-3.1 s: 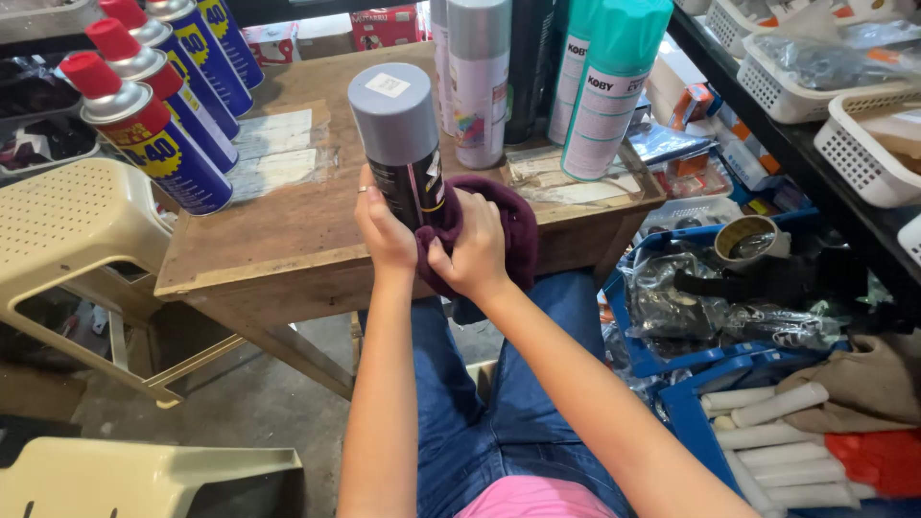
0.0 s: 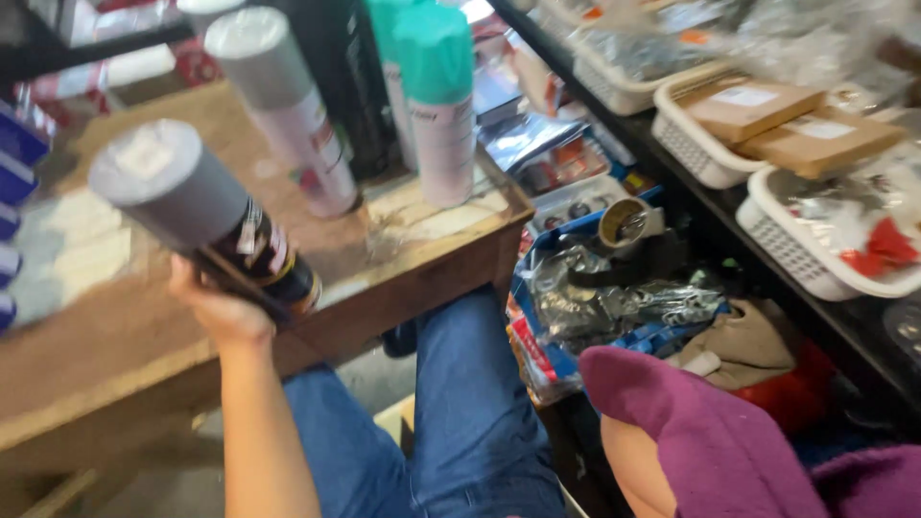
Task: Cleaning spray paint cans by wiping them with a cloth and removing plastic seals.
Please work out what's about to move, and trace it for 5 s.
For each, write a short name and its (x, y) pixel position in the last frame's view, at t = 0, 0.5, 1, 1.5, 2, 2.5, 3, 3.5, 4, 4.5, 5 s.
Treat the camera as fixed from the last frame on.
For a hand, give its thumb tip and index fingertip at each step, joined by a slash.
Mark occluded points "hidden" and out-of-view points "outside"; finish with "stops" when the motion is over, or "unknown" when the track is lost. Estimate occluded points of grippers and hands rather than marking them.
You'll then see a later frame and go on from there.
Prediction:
black spray can with gray cap: (223, 230) (207, 230) (191, 232) (203, 253) (202, 235) (200, 215) (171, 222) hidden hidden hidden (186, 221)
maroon cloth: hidden hidden (433, 362) (164, 233) (111, 260) (301, 294) (224, 290) (227, 201) (206, 223) (189, 285) (232, 315)
left hand: (175, 260)/(214, 212) (147, 250)/(199, 207) (138, 262)/(192, 222) (161, 261)/(200, 245) (187, 262)/(214, 240) (163, 269)/(193, 223) (152, 272)/(194, 228) (182, 263)/(201, 228) (207, 250)/(207, 222) (192, 258)/(183, 229) (146, 267)/(187, 236)

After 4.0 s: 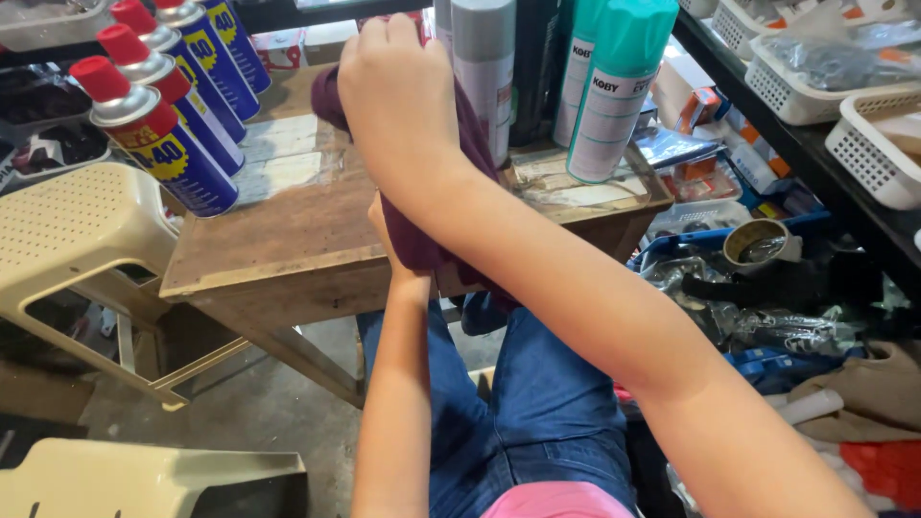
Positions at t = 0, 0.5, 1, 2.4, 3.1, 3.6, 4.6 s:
black spray can with gray cap: hidden hidden (416, 164) hidden hidden (424, 177) (415, 191)
maroon cloth: (439, 165) (428, 209) (427, 249) (425, 204) (406, 219) (439, 277) (472, 273)
left hand: (416, 193)/(417, 171) (412, 195)/(406, 171) (381, 193)/(409, 178) (384, 228)/(389, 219) (416, 207)/(410, 190) (423, 205)/(405, 182) (435, 256)/(388, 223)
right hand: (369, 70)/(374, 59) (362, 120)/(366, 76) (400, 218)/(440, 154) (347, 83)/(352, 70) (354, 103)/(354, 42) (402, 225)/(438, 155) (457, 210)/(454, 213)

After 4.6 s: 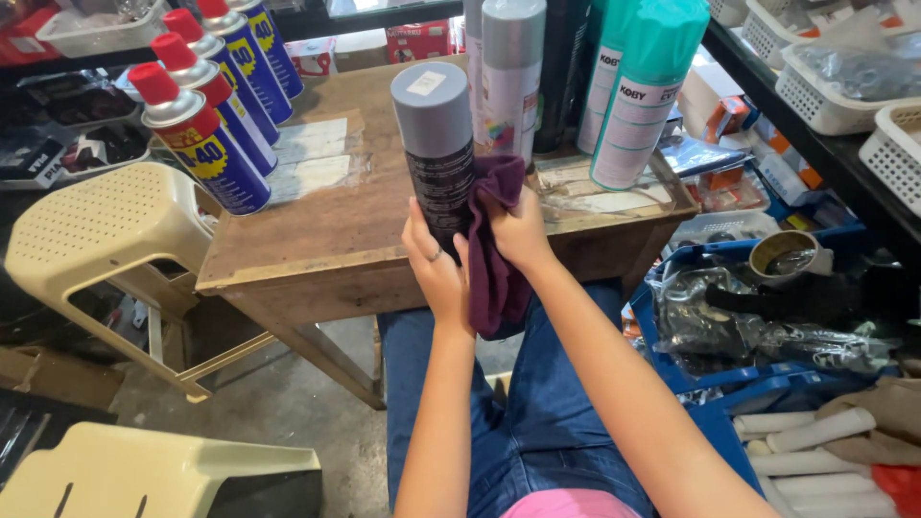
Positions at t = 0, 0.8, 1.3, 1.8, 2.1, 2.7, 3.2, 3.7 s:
black spray can with gray cap: (442, 170) (452, 173) (477, 126) (467, 153) (446, 158) (392, 172) (388, 183) (431, 181)
maroon cloth: (494, 252) (488, 268) (479, 210) (500, 273) (543, 258) (529, 250) (507, 254) (501, 266)
left hand: (459, 233)/(416, 200) (469, 251)/(426, 226) (540, 303)/(503, 257) (496, 341)/(486, 318) (500, 177)/(401, 139) (383, 134)/(373, 154) (362, 142)/(364, 161) (443, 171)/(404, 150)
right hand: (480, 191)/(478, 193) (442, 253)/(459, 183) (437, 136)/(503, 45) (439, 223)/(492, 148) (448, 231)/(488, 142) (468, 219)/(452, 181) (471, 192)/(473, 207) (470, 210)/(466, 208)

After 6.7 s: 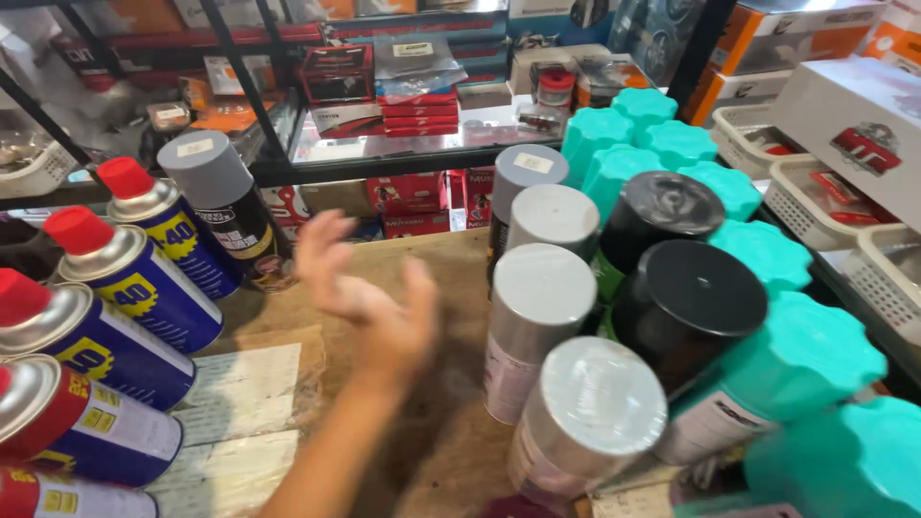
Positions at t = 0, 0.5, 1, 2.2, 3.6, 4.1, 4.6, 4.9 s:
maroon cloth: hidden hidden hidden (491, 509) outside outside outside outside
white spray can with silver cap: (576, 429) (619, 444) (595, 512) (383, 408) (378, 424) stops
left hand: (407, 256)/(347, 245) outside/(683, 378) outside/(690, 481) (343, 432)/(334, 355) (277, 390)/(326, 386) (293, 388)/(331, 399) (312, 434)/(328, 405) (302, 429)/(314, 417)

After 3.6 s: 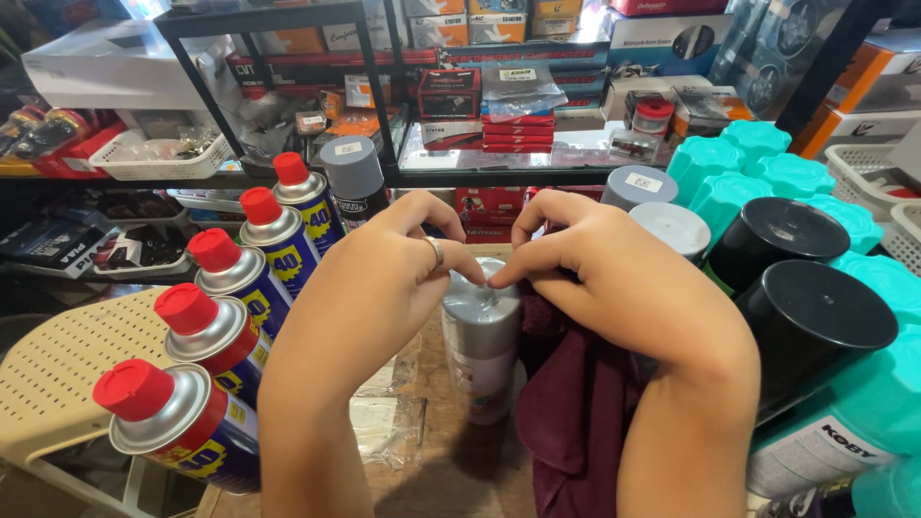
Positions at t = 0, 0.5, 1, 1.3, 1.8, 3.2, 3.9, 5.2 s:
maroon cloth: (573, 403) (571, 403) (566, 415) (564, 408) (566, 409) (563, 406) (562, 407) (559, 388)
left hand: (445, 277)/(476, 281) (453, 279)/(477, 292) (465, 312)/(473, 298) (461, 304)/(465, 303) (453, 309)/(461, 306) (466, 310)/(469, 305) (453, 297)/(454, 304) (476, 270)/(440, 266)
right hand: (540, 290)/(495, 284) (543, 289)/(497, 287) (498, 336)/(492, 298) (507, 304)/(486, 293) (514, 303)/(496, 300) (517, 305)/(506, 291) (508, 306)/(491, 300) (497, 249)/(506, 245)

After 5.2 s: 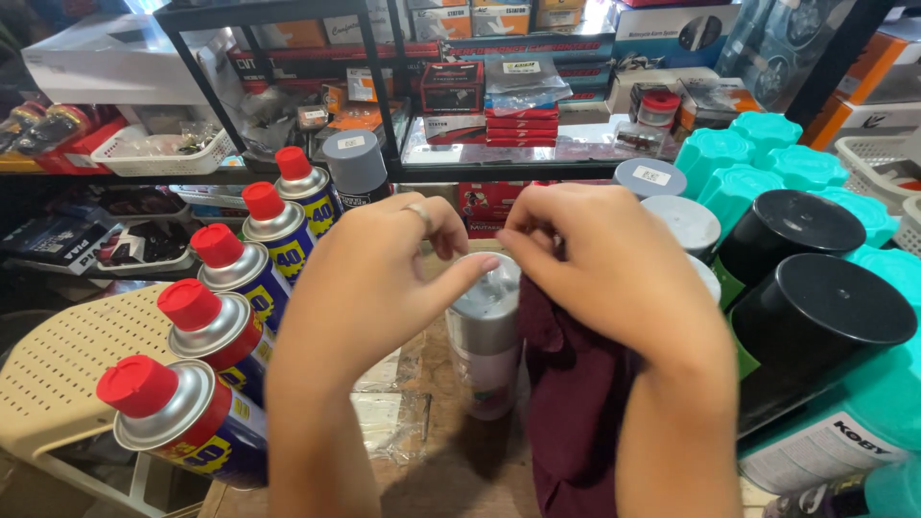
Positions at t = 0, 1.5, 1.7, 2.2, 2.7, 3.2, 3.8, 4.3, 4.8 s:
maroon cloth: (573, 388) (566, 408) (564, 409) (560, 412) (564, 407) stops
left hand: (488, 269)/(451, 264) (468, 271)/(452, 261) (464, 275)/(451, 275) (459, 280)/(454, 274) (477, 273)/(474, 261) (465, 274)/(468, 257) (459, 262)/(453, 248) (466, 272)/(461, 269) (462, 263)/(455, 263)
right hand: (509, 247)/(519, 243) (476, 258)/(521, 281) (477, 269)/(517, 283) (500, 283)/(530, 303) (508, 283)/(515, 282) (514, 275)/(519, 281) (506, 261)/(522, 257) (509, 268)/(506, 263) (504, 264)/(507, 259)

